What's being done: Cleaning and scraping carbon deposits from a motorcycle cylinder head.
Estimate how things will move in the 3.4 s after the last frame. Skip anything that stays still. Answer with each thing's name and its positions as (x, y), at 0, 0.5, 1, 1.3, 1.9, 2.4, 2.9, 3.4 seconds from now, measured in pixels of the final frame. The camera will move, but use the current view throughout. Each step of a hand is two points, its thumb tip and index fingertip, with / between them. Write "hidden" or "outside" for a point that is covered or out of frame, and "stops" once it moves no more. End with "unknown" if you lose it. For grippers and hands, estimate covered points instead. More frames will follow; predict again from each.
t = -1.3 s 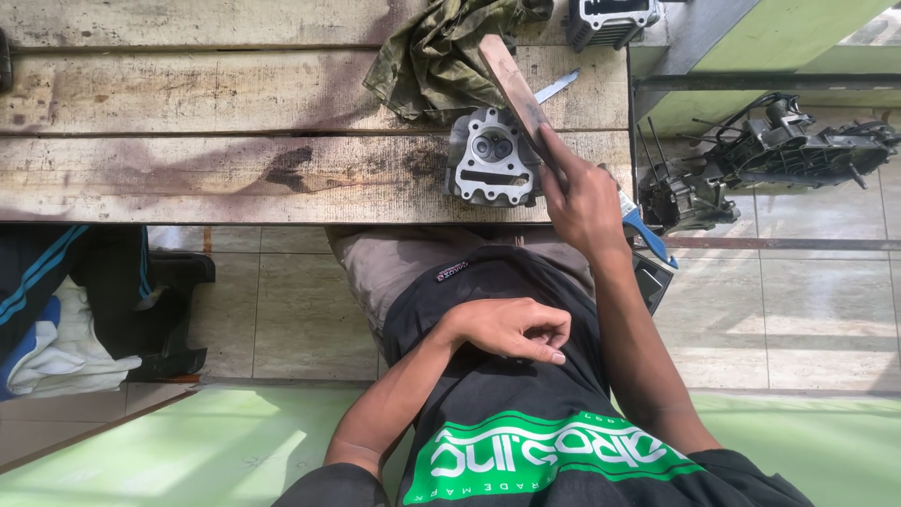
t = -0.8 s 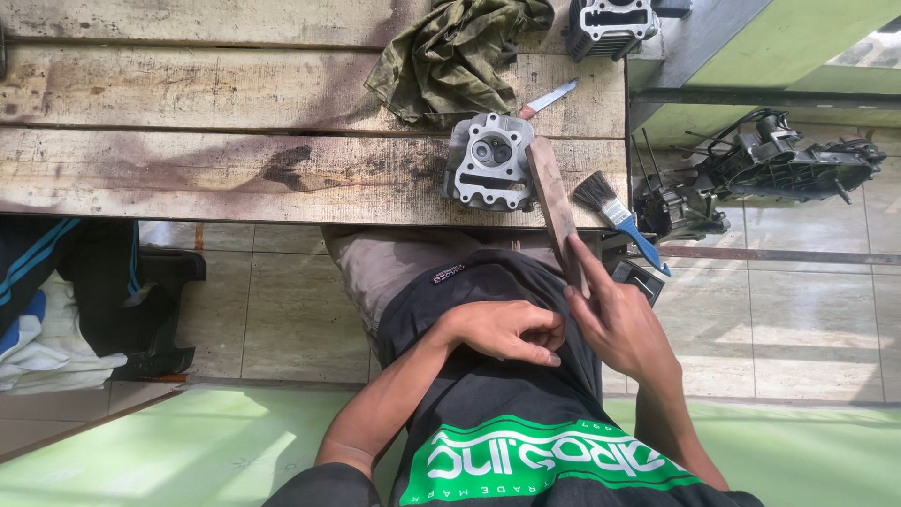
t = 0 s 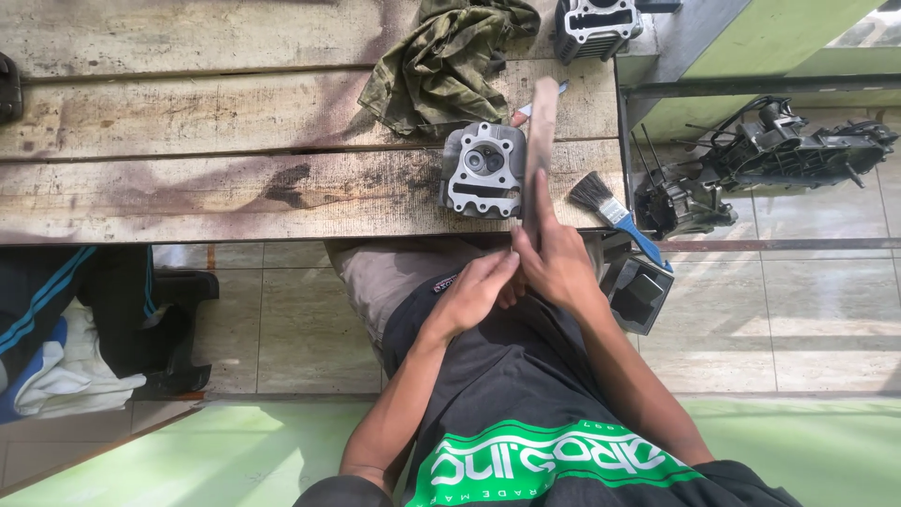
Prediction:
long flat sharpening stone: (539, 152) (529, 198) (499, 122) (497, 198) (473, 145) (514, 186) (484, 151) (488, 182)
left hand: (513, 255)/(525, 278) (461, 220)/(445, 188) (459, 230)/(458, 194) (464, 228)/(459, 192) (480, 240)/(481, 219) (483, 280)/(491, 278) (489, 265)/(491, 260) (495, 253)/(482, 261)
right hand: (512, 236)/(535, 172) (547, 276)/(541, 209) (513, 195)/(505, 128) (532, 275)/(513, 208) (486, 216)/(483, 156) (537, 274)/(528, 199) (515, 219)/(506, 173) (526, 263)/(518, 203)

